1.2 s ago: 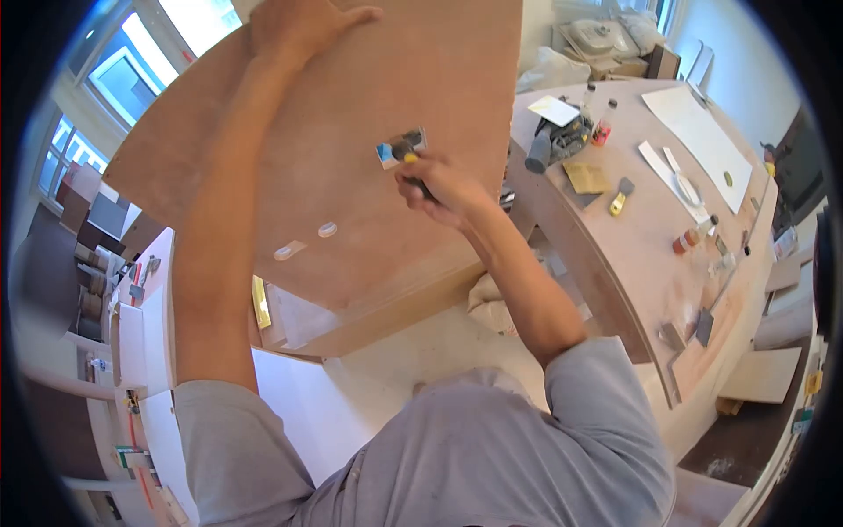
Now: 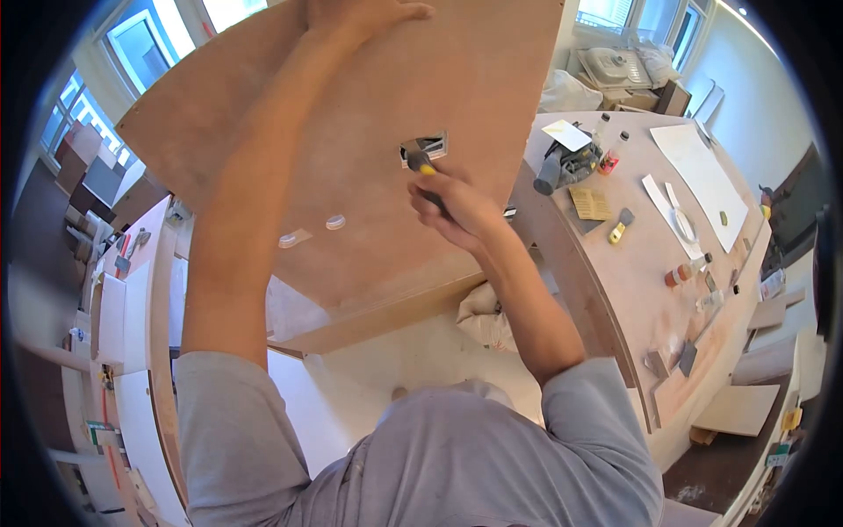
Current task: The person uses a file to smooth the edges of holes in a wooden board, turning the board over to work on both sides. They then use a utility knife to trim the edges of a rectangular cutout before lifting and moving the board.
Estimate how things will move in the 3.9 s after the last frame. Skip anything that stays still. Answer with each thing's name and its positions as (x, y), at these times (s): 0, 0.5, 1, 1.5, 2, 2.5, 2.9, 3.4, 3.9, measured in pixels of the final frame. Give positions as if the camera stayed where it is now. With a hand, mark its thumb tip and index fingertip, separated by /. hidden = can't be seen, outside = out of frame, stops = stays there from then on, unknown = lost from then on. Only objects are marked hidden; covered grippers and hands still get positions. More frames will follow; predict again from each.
metal file with black and yellow handle: (424, 167) (467, 178) (490, 175) (429, 186) (435, 222) (422, 200) (426, 220) (417, 196) hidden
right hand: (429, 184)/(417, 176) (485, 190)/(468, 185) (505, 185)/(483, 174) (428, 218)/(419, 190) (446, 279)/(454, 220) (433, 247)/(435, 192) (435, 273)/(443, 218) (427, 251)/(435, 201) unknown

